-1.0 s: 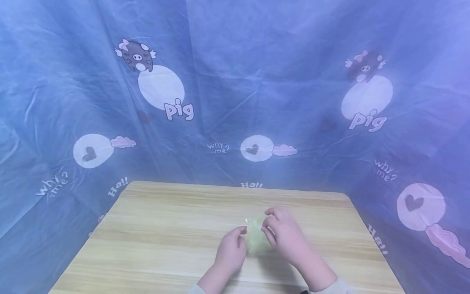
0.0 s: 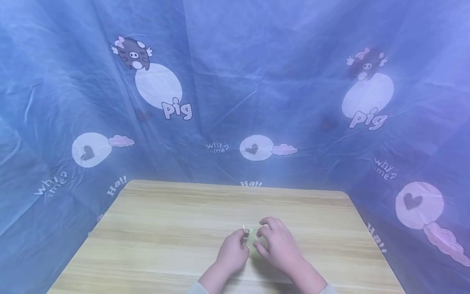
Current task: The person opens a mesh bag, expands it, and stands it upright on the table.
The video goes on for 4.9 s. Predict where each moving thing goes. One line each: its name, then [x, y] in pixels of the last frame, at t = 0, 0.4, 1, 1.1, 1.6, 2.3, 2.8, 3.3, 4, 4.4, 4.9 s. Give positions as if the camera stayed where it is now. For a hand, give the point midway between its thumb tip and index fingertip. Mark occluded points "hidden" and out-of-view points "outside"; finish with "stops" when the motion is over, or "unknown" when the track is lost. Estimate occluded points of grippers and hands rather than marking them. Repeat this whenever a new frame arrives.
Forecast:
light green mesh drawstring bag: [255, 243] [253, 238] [252, 236] [253, 236] [258, 231] [258, 229] [257, 231] [260, 231] [262, 240] [265, 242] [264, 244]
right hand: [261, 243] [261, 238] [263, 235] [264, 236] [273, 231] [273, 229] [271, 230] [273, 231] [273, 245] stops

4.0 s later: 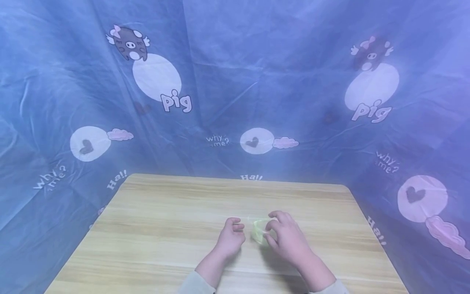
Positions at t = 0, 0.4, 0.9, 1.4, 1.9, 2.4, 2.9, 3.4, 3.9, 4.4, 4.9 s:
left hand: [247, 230] [247, 231] [249, 233] [255, 235] [256, 238] [257, 236] [253, 235] [242, 232] stops
right hand: [271, 236] [270, 237] [272, 235] [274, 226] [277, 223] [277, 223] [276, 225] [274, 233] [269, 234] [266, 237] [266, 241]

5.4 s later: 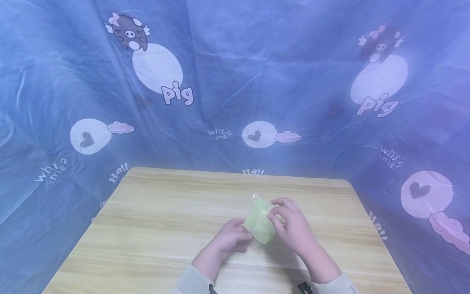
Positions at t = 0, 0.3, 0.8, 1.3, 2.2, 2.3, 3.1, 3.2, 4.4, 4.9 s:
light green mesh drawstring bag: [260, 222] [260, 221] [261, 221] [262, 221] [264, 221] [265, 221] [266, 225] [267, 225] [267, 229] [264, 240]
right hand: [274, 219] [275, 219] [277, 218] [277, 217] [277, 218] [276, 221] [275, 230] [274, 231] [276, 235] [276, 245]

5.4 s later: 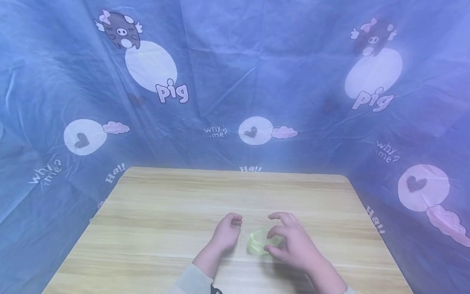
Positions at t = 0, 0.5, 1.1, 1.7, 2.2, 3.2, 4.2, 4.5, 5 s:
light green mesh drawstring bag: [263, 242] [263, 247] [263, 249] [263, 220] [261, 220] [259, 217] [257, 213] [260, 216] [263, 220]
left hand: [245, 225] [245, 223] [245, 224] [259, 231] [268, 230] [266, 227] [260, 223] [239, 220] [240, 221]
right hand: [272, 247] [271, 248] [273, 239] [284, 212] [284, 210] [282, 209] [277, 219] [275, 220] [275, 223]

